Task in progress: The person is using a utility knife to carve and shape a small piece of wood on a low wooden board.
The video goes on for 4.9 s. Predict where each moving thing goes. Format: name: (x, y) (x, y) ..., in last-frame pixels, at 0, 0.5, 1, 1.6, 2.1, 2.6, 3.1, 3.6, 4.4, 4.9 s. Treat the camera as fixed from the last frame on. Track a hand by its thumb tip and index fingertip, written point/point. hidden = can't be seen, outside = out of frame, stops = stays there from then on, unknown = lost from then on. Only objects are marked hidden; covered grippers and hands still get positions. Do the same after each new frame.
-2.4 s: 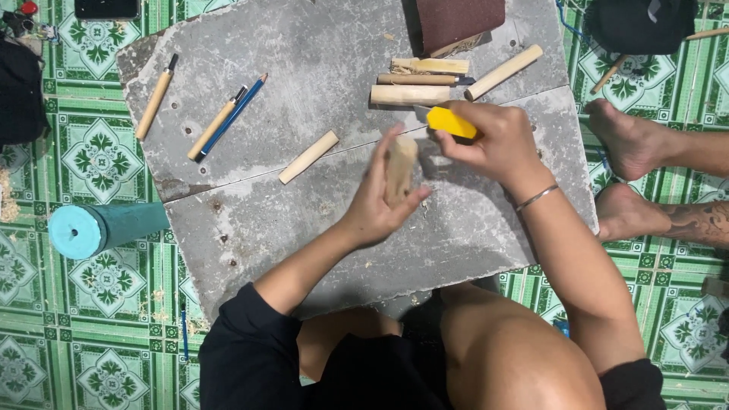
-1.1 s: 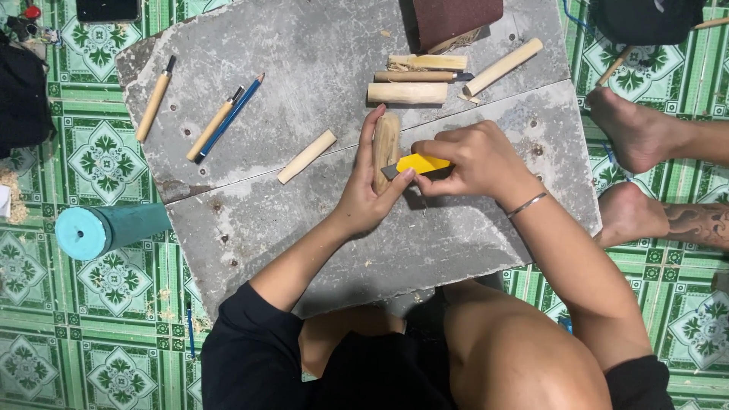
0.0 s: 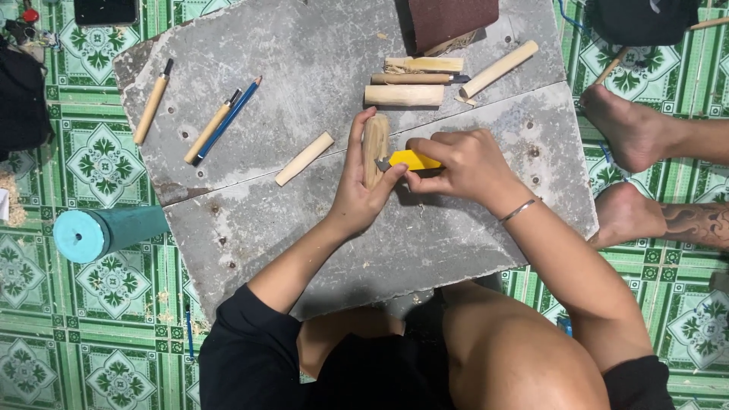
left hand: (399, 163)/(364, 106) (402, 167)/(369, 108) (398, 159)/(366, 109) (394, 159)/(370, 112) (403, 173)/(367, 111) (397, 162)/(367, 110) (398, 165)/(380, 120) (396, 166)/(377, 115) (404, 177)/(362, 109) (397, 170)/(360, 115)
right hand: (407, 173)/(414, 152) (408, 174)/(416, 152) (404, 165)/(410, 142) (403, 162)/(409, 138) (410, 178)/(419, 158) (408, 167)/(412, 145) (409, 165)/(417, 141) (411, 171)/(420, 148) (415, 166)/(424, 142) (411, 173)/(417, 152)

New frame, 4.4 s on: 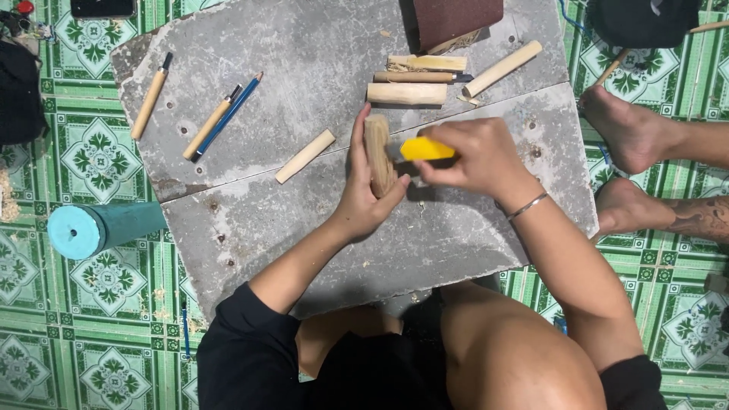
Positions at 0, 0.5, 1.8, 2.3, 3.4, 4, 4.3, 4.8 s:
yellow utility knife: (427, 148) (419, 158) (435, 135) (417, 168) (420, 145) (416, 169) (414, 165) (417, 160)
left hand: (405, 175)/(364, 106) (399, 168)/(361, 112) (413, 173)/(363, 107) (406, 173)/(364, 108) (400, 161)/(369, 107) (410, 176)/(380, 110) (401, 163)/(367, 100) (401, 164)/(371, 105)
right hand: (417, 163)/(426, 140) (412, 171)/(419, 149) (422, 145)/(427, 126) (410, 180)/(418, 159) (411, 158)/(417, 136) (411, 183)/(418, 161) (405, 178)/(411, 157) (410, 172)/(413, 151)

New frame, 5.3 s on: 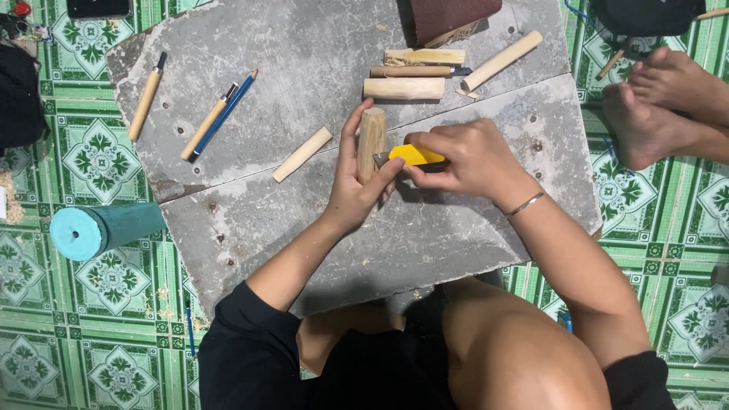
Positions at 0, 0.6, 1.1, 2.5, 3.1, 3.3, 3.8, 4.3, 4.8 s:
left hand: (399, 156)/(363, 94) (394, 155)/(364, 102) (397, 155)/(360, 101) (396, 159)/(356, 91) (401, 171)/(366, 107) (399, 169)/(364, 104) (401, 171)/(370, 102) (398, 162)/(361, 99) (401, 168)/(376, 108)
right hand: (409, 166)/(411, 144) (404, 158)/(404, 136) (402, 166)/(404, 143) (401, 175)/(400, 152) (403, 177)/(404, 157) (401, 176)/(400, 153) (406, 168)/(408, 150) (402, 171)/(405, 151) (403, 176)/(413, 155)

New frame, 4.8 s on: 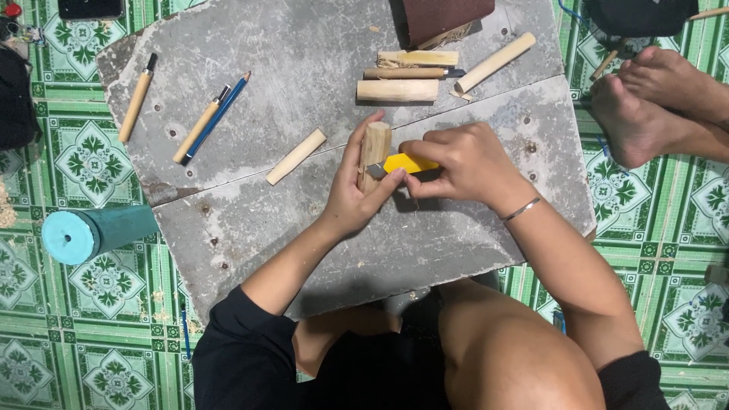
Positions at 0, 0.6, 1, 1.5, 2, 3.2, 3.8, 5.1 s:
yellow utility knife: (410, 164) (407, 152) (411, 158) (407, 151) (410, 158) (429, 115) (415, 157) (432, 124)
thick whittled wood piece: (375, 155) (368, 152) (372, 152) (365, 154) (372, 156) (368, 146) (374, 152) (394, 160)
left hand: (399, 168)/(374, 108) (394, 157)/(367, 105) (399, 163)/(366, 106) (393, 158)/(363, 114) (397, 166)/(373, 113) (391, 161)/(357, 101) (404, 170)/(370, 108) (415, 181)/(370, 111)
right hand: (401, 176)/(411, 155) (401, 164)/(401, 140) (404, 170)/(411, 147) (400, 162)/(402, 140) (401, 168)/(409, 150) (427, 132)/(427, 102) (418, 165)/(413, 142) (422, 153)/(422, 112)

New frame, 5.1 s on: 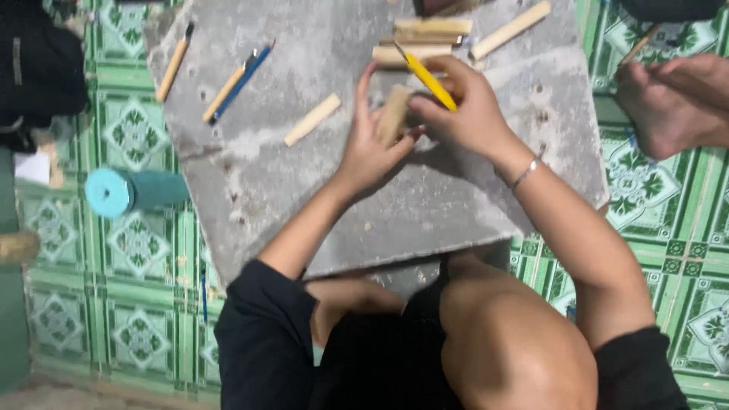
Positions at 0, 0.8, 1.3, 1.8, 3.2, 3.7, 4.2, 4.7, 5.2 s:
yellow utility knife: (429, 80) hidden hidden hidden (679, 336) (708, 313) outside outside outside
thick whittled wood piece: (393, 114) hidden hidden hidden (669, 311) (697, 291) outside outside outside
left hand: (412, 136)/(370, 62) (359, 315)/(353, 290) (354, 303)/(348, 287) (371, 276)/(369, 261) (271, 270)/(226, 291) (384, 206)/(374, 176) (334, 181)/(346, 163) (353, 174)/(354, 151) (351, 170)/(368, 149)

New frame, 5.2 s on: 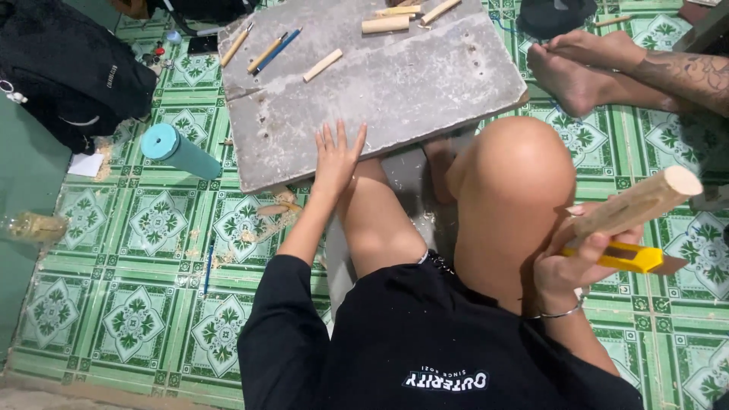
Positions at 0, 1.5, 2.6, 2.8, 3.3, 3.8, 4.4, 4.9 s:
yellow utility knife: (627, 256) (379, 113) (351, 125) (371, 98) (350, 123) (349, 118) (358, 113) (357, 114)
thick whittled wood piece: (632, 207) (352, 105) (333, 103) (333, 108) (332, 103) stops
left hand: (347, 152)/(361, 124) (341, 106)/(346, 92) (319, 92)/(334, 80) (316, 95)/(337, 82) (319, 91)/(337, 77) (306, 84)/(337, 70) (354, 118)/(335, 71) (349, 118)/(337, 69)
right hand: (602, 235)/(617, 217) (360, 125)/(363, 114) (346, 129)/(352, 114) (366, 105)/(373, 91) (347, 126)/(349, 112) (346, 125)/(349, 110) (355, 119)/(357, 105) (353, 121)/(356, 109)

